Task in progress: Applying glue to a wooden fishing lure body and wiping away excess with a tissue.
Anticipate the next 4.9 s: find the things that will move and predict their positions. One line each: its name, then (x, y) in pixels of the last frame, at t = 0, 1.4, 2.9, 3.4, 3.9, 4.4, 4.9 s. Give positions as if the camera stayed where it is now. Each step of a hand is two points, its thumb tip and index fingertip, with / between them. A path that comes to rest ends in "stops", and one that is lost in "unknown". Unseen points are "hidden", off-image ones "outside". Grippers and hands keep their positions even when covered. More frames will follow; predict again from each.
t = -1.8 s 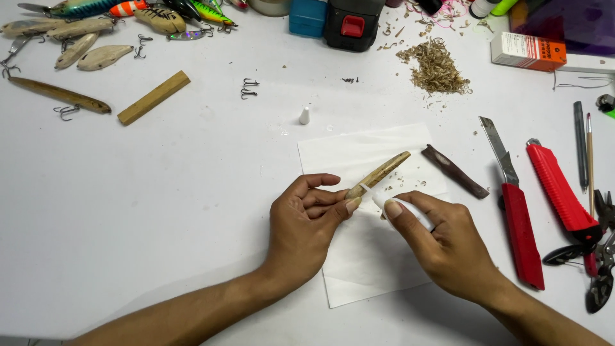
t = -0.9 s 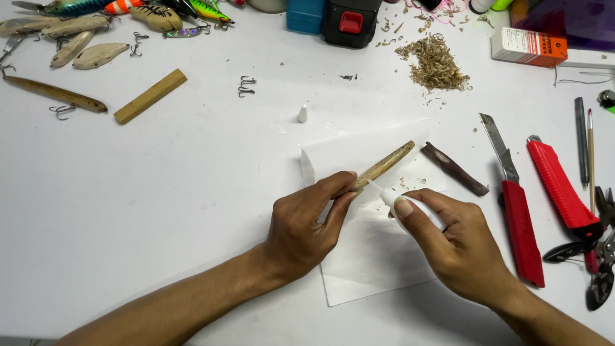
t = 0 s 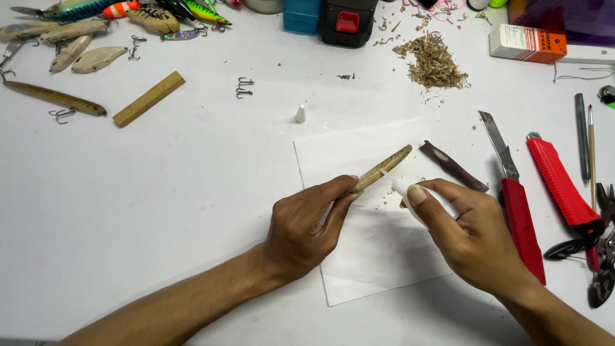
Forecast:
small white glue bottle: (413, 198) (405, 204) (422, 193) (429, 203) (423, 213) (442, 188) (438, 200)
left hand: (351, 194)/(352, 184) (352, 192)/(343, 174) (348, 193)/(342, 175) (346, 193)/(356, 187) (359, 209)/(366, 201) (341, 193)/(357, 187) (367, 202)/(365, 203)
right hand: (413, 192)/(407, 214) (405, 201)/(397, 219) (423, 188)/(413, 207) (424, 197)/(417, 220) (419, 211)/(406, 222) (443, 185)/(432, 200) (435, 199)/(425, 216)

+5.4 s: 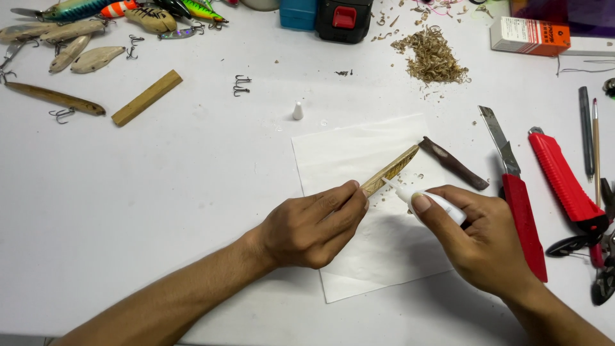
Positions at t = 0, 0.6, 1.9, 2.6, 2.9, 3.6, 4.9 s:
carved wooden lure body: (388, 172) (389, 177) (390, 177) (388, 175) (387, 172) (387, 168) (362, 157)
small white glue bottle: (431, 205) (430, 206) (428, 211) (427, 215) (427, 214) (439, 202) (494, 135)
left hand: (367, 205)/(359, 208) (365, 210)/(361, 211) (363, 213)/(362, 211) (363, 209)/(363, 207) (361, 206)/(362, 206) (359, 203)/(362, 203) (337, 178)/(338, 172)
right hand: (419, 201)/(412, 214) (419, 202)/(411, 213) (414, 207)/(403, 220) (411, 212)/(409, 232) (412, 210)/(407, 227) (429, 197)/(417, 211) (493, 131)/(491, 132)

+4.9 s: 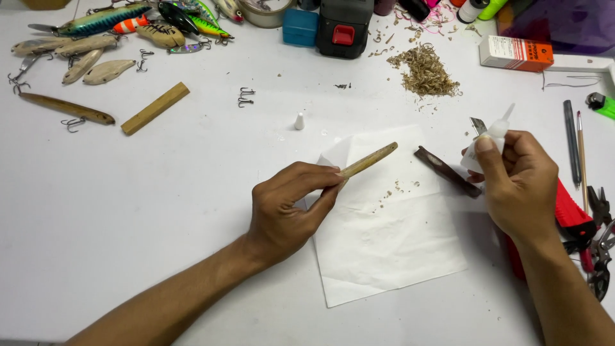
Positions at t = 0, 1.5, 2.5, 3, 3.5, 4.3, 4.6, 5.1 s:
carved wooden lure body: (363, 163) (365, 177) (361, 202) (373, 207) (370, 215) stops
small white glue bottle: (485, 144) (467, 143) (462, 161) (445, 199) (430, 212) (419, 216) stops
left hand: (339, 183)/(340, 177) (335, 181)/(338, 173) (338, 175)/(341, 178) (359, 169)/(360, 174) (361, 178)/(361, 181) (359, 185)/(361, 186) stops
right hand: (484, 140)/(483, 141) (459, 143)/(469, 138) (446, 174)/(438, 154) (450, 194)/(430, 196) (418, 221)/(415, 200) (402, 217)/(398, 215) stops

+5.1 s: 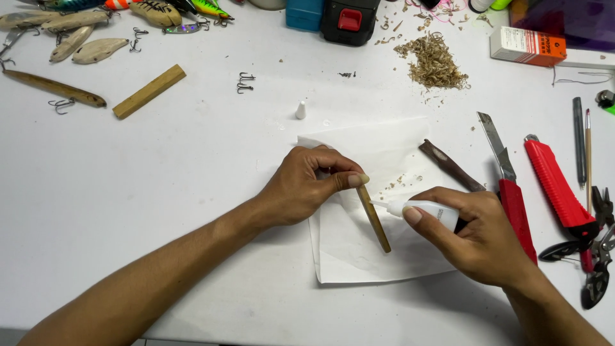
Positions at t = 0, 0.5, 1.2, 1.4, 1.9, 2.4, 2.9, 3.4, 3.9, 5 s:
carved wooden lure body: (372, 213) (371, 212) (372, 209) (371, 210) (372, 208) (372, 211) (371, 208) (373, 200) (375, 171) (365, 158)
small white glue bottle: (426, 213) (425, 215) (421, 214) (421, 208) (421, 207) (423, 202) (422, 207) (438, 189) (475, 151) (529, 105)
left hand: (363, 178)/(365, 179) (363, 176)/(364, 177) (365, 174)/(363, 178) (365, 175)/(364, 179) (364, 173)/(362, 178) (362, 174)/(363, 174) (361, 174)/(364, 175) (357, 168)/(363, 164) (349, 138)/(354, 136) (340, 122)/(339, 131)
right hand: (409, 214)/(404, 209) (407, 216)/(403, 211) (403, 215)/(400, 210) (405, 210)/(403, 204) (405, 210)/(401, 202) (410, 206)/(406, 195) (408, 211)/(404, 203) (429, 190)/(421, 184) (481, 148)/(482, 137) (518, 105)/(549, 101)

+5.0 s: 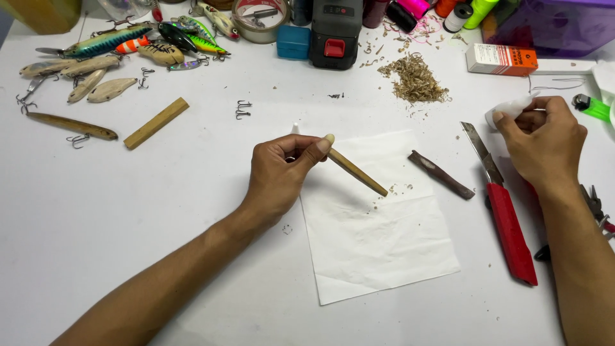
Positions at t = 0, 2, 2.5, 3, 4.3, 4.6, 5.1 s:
carved wooden lure body: (356, 171) (365, 167) (364, 170) (374, 174) (384, 177) (387, 182) (380, 182)
crumpled white tissue: hidden hidden hidden (584, 249) (518, 223) (482, 200) (450, 207)
left hand: (329, 141)/(331, 148) (333, 143)/(333, 145) (335, 138)/(336, 142) (346, 140)/(349, 142) (358, 136)/(359, 136) (364, 142)/(364, 142) (361, 142)/(362, 141)

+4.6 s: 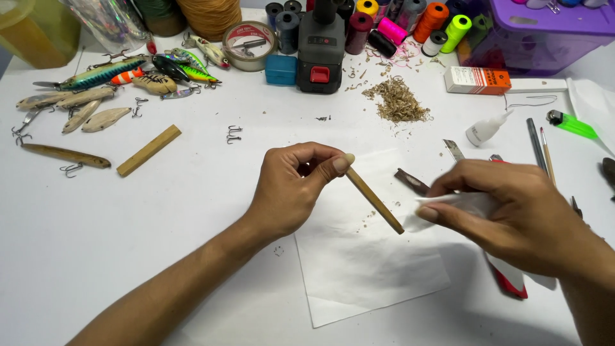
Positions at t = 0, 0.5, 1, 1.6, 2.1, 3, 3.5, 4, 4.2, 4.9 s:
carved wooden lure body: (372, 198) (365, 198) (374, 195) (375, 196) (383, 199) (385, 203) (377, 196) (371, 195) (378, 194) (371, 187)
crumpled white tissue: (461, 211) (433, 219) (460, 213) (449, 229) (456, 220) (466, 221) (416, 236) (419, 258) (435, 262) (420, 257)
left hand: (349, 161)/(349, 161) (346, 160)/(347, 160) (352, 167)/(355, 164) (350, 166)/(353, 160) (357, 176)/(362, 169) (358, 174)/(364, 167) (362, 174)/(366, 171) (356, 172)/(360, 163) (356, 168)/(360, 159) (347, 159)/(351, 150)
right hand: (425, 215)/(429, 205) (397, 229)/(406, 222) (428, 209)/(430, 207) (413, 242)/(430, 231) (415, 203)/(422, 199) (439, 178)/(455, 172) (403, 192)/(375, 184) (388, 230)/(374, 208) (402, 234)/(386, 209) (396, 229)/(383, 210)

